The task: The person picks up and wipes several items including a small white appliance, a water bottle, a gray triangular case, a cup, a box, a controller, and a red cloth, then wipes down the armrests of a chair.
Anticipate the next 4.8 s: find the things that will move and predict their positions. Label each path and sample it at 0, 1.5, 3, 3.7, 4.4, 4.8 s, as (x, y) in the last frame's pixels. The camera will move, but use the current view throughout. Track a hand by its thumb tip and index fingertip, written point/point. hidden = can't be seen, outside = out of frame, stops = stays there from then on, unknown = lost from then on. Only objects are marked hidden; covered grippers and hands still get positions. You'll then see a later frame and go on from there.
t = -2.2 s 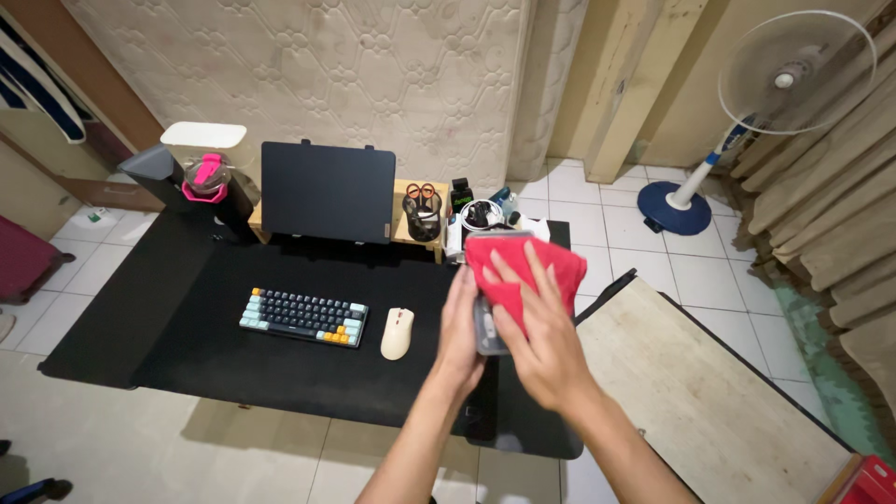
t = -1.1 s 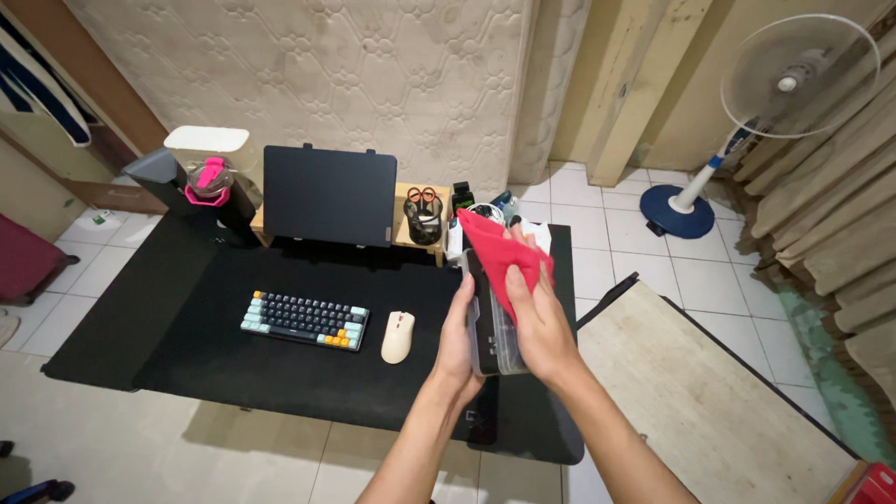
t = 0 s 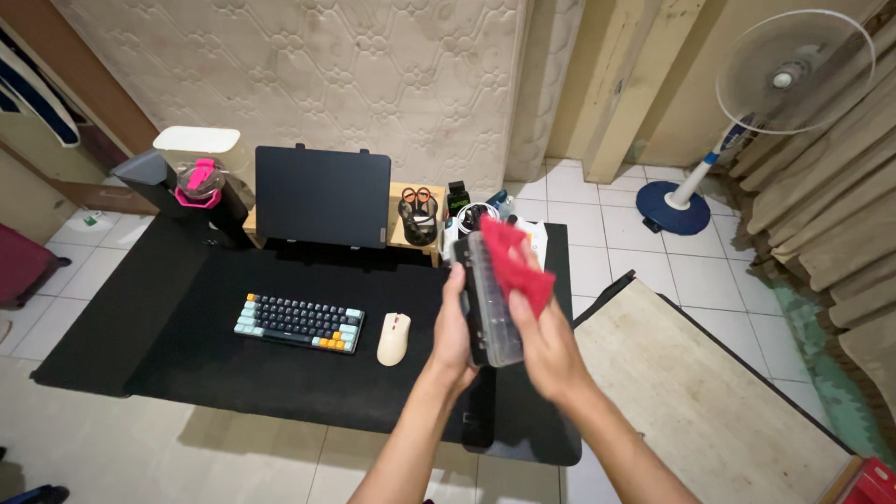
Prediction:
clear gray plastic tool case: (487, 300) (501, 306) (474, 258) (472, 305) (472, 281) (481, 278)
red cloth: (517, 266) (511, 260) (547, 262) (506, 267) (502, 292) (520, 269)
left hand: (454, 268)/(498, 265) (518, 298)/(501, 259) (440, 250)/(431, 241) (442, 260)/(466, 237) (435, 255)/(454, 254) (440, 261)/(479, 251)
right hand: (514, 296)/(508, 253) (532, 266)/(510, 244) (540, 278)/(538, 240) (481, 308)/(468, 261) (509, 312)/(491, 273) (525, 273)/(518, 233)

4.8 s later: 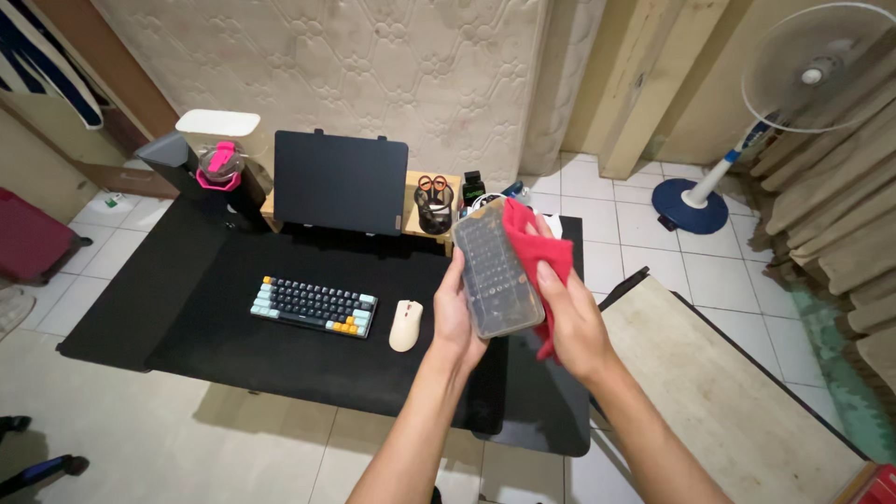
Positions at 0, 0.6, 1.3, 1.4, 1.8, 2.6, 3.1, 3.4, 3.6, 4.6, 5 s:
clear gray plastic tool case: (497, 269) (476, 271) (482, 267) (482, 276) (444, 270) (424, 313) (478, 287) (512, 272) (533, 254) (560, 226) (551, 230)
red cloth: (540, 259) (521, 280) (514, 267) (515, 257) (508, 327) (473, 385) (466, 365) stops
left hand: (456, 251)/(496, 241) (453, 241)/(485, 236) (450, 253)/(492, 243) (456, 257)/(497, 249) (423, 261)/(450, 260) (416, 302)/(407, 289) (480, 323)/(459, 263) (503, 305)/(501, 247) (528, 284)/(509, 224) (577, 265)/(538, 259) (574, 264)/(534, 260)
right hand: (544, 264)/(537, 223) (523, 297)/(510, 253) (511, 297)/(503, 253) (510, 286)/(497, 247) (535, 305)/(508, 303) (490, 355)/(499, 357) (531, 283)/(514, 288) (526, 278)/(529, 276) (555, 265)/(551, 268) (578, 207)/(574, 212) (564, 209)/(558, 214)

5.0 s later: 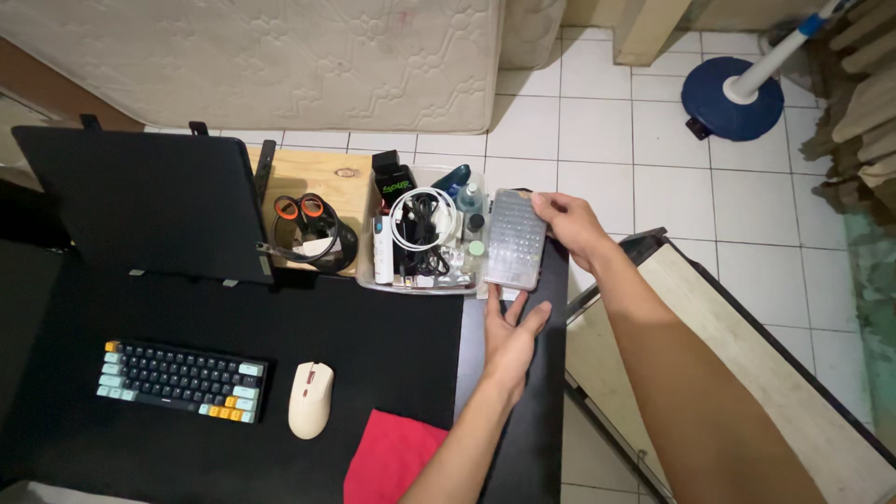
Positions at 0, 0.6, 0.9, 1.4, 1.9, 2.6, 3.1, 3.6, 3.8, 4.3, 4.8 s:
clear gray plastic tool case: (514, 239) (516, 244) (519, 240) (502, 255) stops
left hand: (545, 306)/(492, 281) (542, 310)/(489, 283) (531, 306)/(505, 286) (538, 364)/(534, 336) outside outside outside outside outside outside/(880, 502) outside
right hand: (536, 198)/(528, 201) (521, 224)/(544, 203) (533, 227)/(554, 202) (580, 343)/(587, 320) outside outside outside outside outside outside outside

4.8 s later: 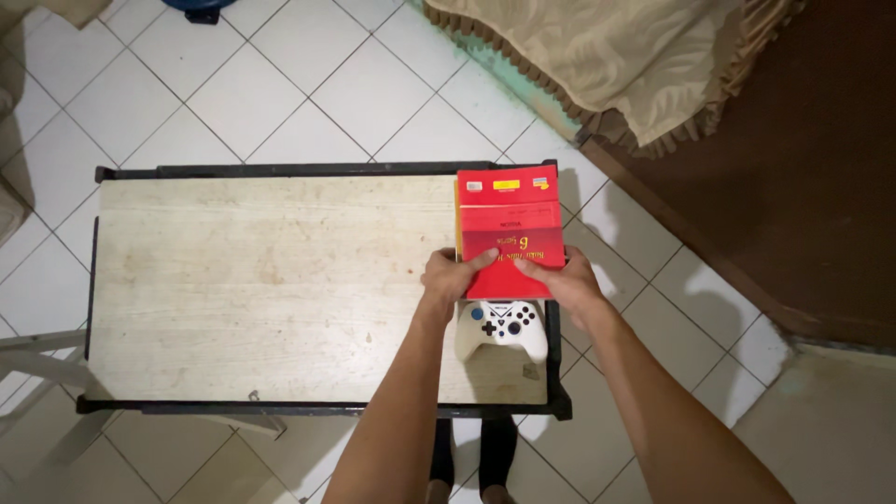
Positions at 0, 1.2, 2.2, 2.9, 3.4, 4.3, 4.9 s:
stack of red notebooks: (510, 232) (424, 364) outside outside outside outside outside
left hand: (494, 253)/(462, 258) (384, 408)/(358, 353) outside outside outside outside outside
right hand: (518, 263)/(553, 250) (459, 414)/(465, 342) outside outside outside/(60, 500) outside/(61, 473) outside

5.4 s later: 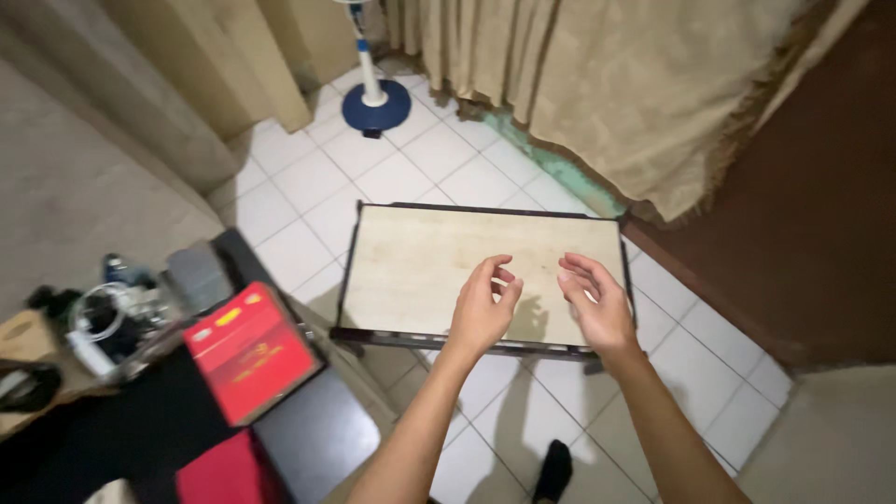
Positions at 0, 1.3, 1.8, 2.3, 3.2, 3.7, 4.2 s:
white game controller: hidden (590, 253) (588, 247) (577, 215) (333, 238) (254, 280) (259, 288)
left hand: (519, 282)/(508, 258) (580, 267)/(567, 253) (576, 264)/(555, 242) (564, 237)/(541, 211) (317, 291)/(285, 272) (237, 320)/(206, 307) (240, 319)/(216, 310)
right hand: (565, 279)/(567, 262) (611, 267)/(619, 250) (612, 260)/(617, 241) (608, 231)/(610, 207) (381, 242)/(369, 206) (294, 274)/(285, 251) (295, 283)/(287, 262)

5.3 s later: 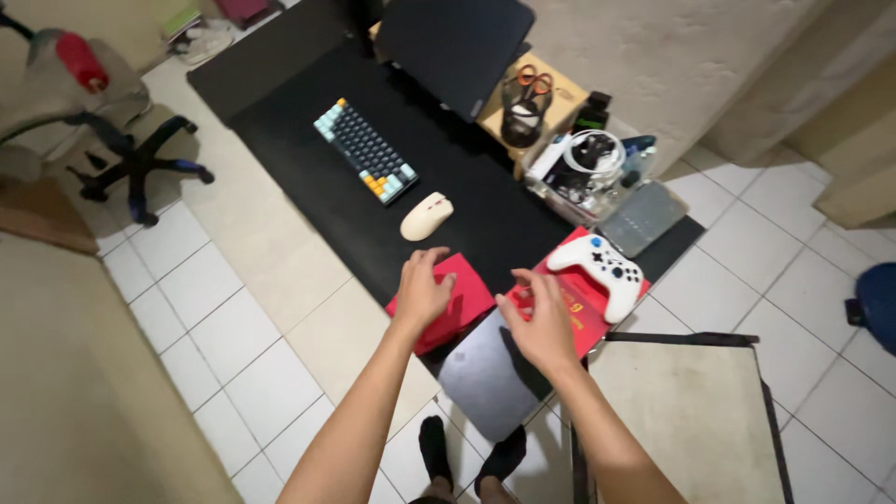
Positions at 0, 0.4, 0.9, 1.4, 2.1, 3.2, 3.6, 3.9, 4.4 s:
red cloth: (448, 300) (435, 298) (414, 303) (290, 267) (80, 306) outside outside outside outside
left hand: (453, 275)/(445, 250) (418, 312)/(406, 276) (403, 288)/(398, 275) (288, 238)/(277, 227) (60, 302)/(56, 268) outside outside outside outside
right hand: (500, 298)/(516, 273) (436, 323)/(450, 286) (437, 303)/(439, 296) (304, 293)/(314, 262) (98, 305)/(114, 296) outside outside outside outside

